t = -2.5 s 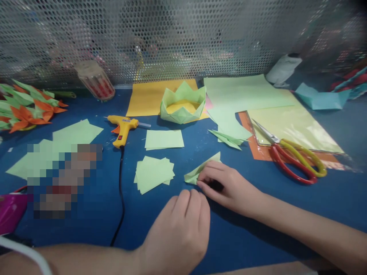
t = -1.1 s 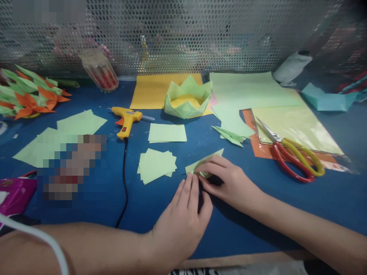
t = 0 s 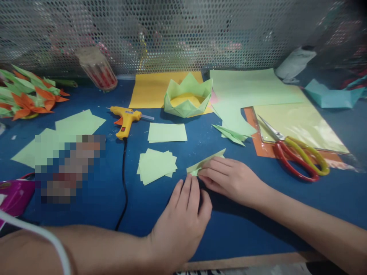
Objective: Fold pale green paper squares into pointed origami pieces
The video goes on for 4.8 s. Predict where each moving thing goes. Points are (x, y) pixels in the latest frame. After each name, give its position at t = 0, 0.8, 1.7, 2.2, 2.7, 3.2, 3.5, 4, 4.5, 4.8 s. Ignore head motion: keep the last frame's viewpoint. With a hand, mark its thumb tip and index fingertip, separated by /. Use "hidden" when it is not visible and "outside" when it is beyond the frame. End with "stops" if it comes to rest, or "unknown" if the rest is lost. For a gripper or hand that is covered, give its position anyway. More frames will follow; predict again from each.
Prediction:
pale green folded origami paper: (204, 162) (201, 160) (201, 160) (199, 159) (200, 160) (201, 159) (199, 160) (201, 164) (208, 172) (211, 175)
left hand: (204, 210)/(204, 192) (204, 209)/(205, 194) (203, 208)/(203, 194) (203, 208)/(204, 194) (205, 209)/(205, 195) (204, 206)/(205, 194) (203, 206)/(206, 192) (204, 209)/(205, 192) (207, 208)/(209, 182) (209, 206)/(208, 181)
right hand: (202, 177)/(201, 179) (197, 170)/(199, 174) (197, 168)/(200, 173) (198, 167)/(205, 173) (203, 173)/(201, 176) (201, 169)/(201, 174) (200, 170)/(204, 175) (207, 162)/(206, 158) (206, 168)/(208, 167) (207, 165)/(204, 165)

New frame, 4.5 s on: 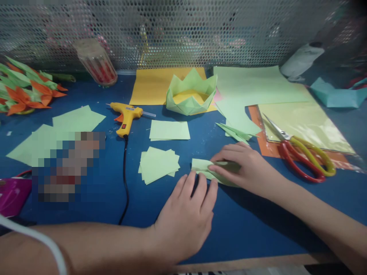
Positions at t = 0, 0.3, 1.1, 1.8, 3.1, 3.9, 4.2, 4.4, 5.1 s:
pale green folded origami paper: (213, 172) (217, 175) (225, 183) (227, 184) (226, 184) (226, 186) (225, 186) (224, 186) (227, 188)
left hand: (212, 209)/(214, 182) (214, 207)/(213, 180) (214, 208)/(215, 185) (212, 208)/(214, 187) (213, 211)/(213, 188) (212, 236)/(212, 188) (215, 236)/(213, 188) stops
right hand: (211, 168)/(213, 166) (212, 164)/(208, 164) (216, 163)/(210, 169) (216, 167)/(209, 170) (208, 166)/(212, 160) (212, 167)/(212, 168) (209, 168)/(207, 168) (208, 165)/(207, 169) (216, 176)/(207, 173)

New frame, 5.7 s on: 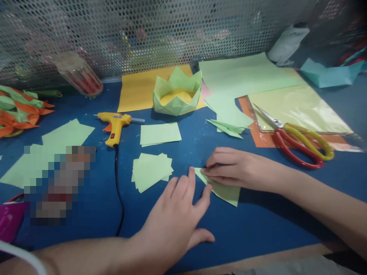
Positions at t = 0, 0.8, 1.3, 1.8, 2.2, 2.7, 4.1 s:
pale green folded origami paper: (221, 187) (221, 188) (221, 188) (222, 184) (218, 181) (222, 184) (212, 182)
left hand: (212, 239)/(207, 187) (213, 239)/(207, 188) (211, 238)/(208, 186) (204, 246)/(211, 191) (204, 247)/(211, 190) (210, 242)/(204, 182) (216, 228)/(213, 211)
right hand: (213, 179)/(206, 179) (212, 178)/(207, 178) (215, 181)/(206, 180) (229, 177)/(251, 186) (216, 192)/(204, 190) (227, 188)/(260, 189) (209, 169)/(204, 159)

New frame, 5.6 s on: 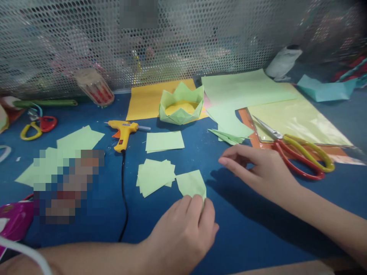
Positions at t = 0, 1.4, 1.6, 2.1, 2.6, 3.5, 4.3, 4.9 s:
pale green folded origami paper: (193, 186) (197, 178) (197, 178) (198, 176) (205, 184) (214, 201) (216, 204) (218, 206)
left hand: (213, 219)/(209, 203) (220, 234)/(221, 198) (220, 234)/(219, 198) (221, 235)/(218, 200) (221, 240)/(224, 210) outside/(234, 230) (227, 258)/(225, 215) (218, 241)/(210, 199)
right hand: (220, 161)/(224, 166) (205, 174)/(196, 162) (205, 173)/(197, 161) (208, 181)/(203, 178) (211, 190)/(206, 186) (211, 188)/(204, 173) (216, 191)/(210, 193) (221, 189)/(208, 194)

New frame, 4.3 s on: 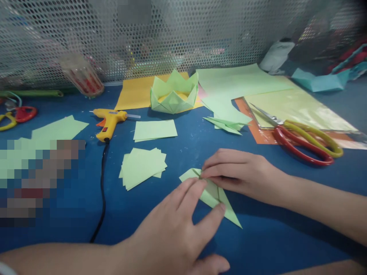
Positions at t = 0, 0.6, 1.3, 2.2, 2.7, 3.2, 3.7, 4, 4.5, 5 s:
pale green folded origami paper: (212, 194) (215, 195) (214, 196) (215, 197) (215, 198) (214, 195) (207, 179) (212, 175) (212, 171) (210, 170)
left hand: (228, 264)/(223, 208) (215, 242)/(206, 189) (213, 238)/(209, 187) (214, 244)/(209, 186) (212, 241)/(209, 188) (218, 242)/(206, 183) (209, 217)/(200, 176) (210, 216)/(206, 187) (212, 214)/(210, 187) (210, 217)/(214, 191)
right hand: (212, 177)/(205, 181) (218, 173)/(202, 180) (216, 176)/(204, 178) (217, 181)/(210, 185) (217, 182)/(209, 186) (222, 176)/(205, 176) (219, 191)/(215, 188) (235, 175)/(226, 180) (230, 168)/(222, 174) (231, 179)/(222, 184)

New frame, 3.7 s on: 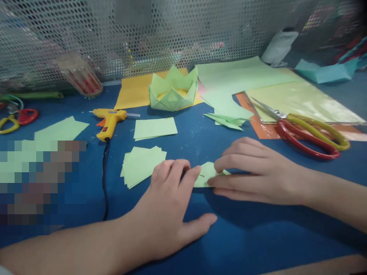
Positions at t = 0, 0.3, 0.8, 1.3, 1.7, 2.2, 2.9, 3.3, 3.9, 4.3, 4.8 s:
pale green folded origami paper: (208, 176) (213, 171) (212, 168) (211, 166) (210, 165) (208, 164) stops
left hand: (211, 213)/(201, 173) (211, 213)/(207, 183) (213, 211)/(211, 184) (212, 213)/(215, 188) (213, 213)/(215, 185) (217, 211)/(219, 188) (218, 213)/(222, 190) (217, 215)/(222, 192) (215, 213)/(222, 192) (216, 212)/(220, 190) (214, 213)/(220, 189)
right hand: (220, 187)/(216, 185) (236, 171)/(227, 176) (231, 165)/(223, 170) (232, 175)/(223, 181) (232, 178)/(222, 181) (218, 172)/(223, 176) (215, 169)/(220, 175) (214, 169)/(220, 174) (217, 165)/(216, 171) (217, 165)/(214, 174) (218, 165)/(213, 172)

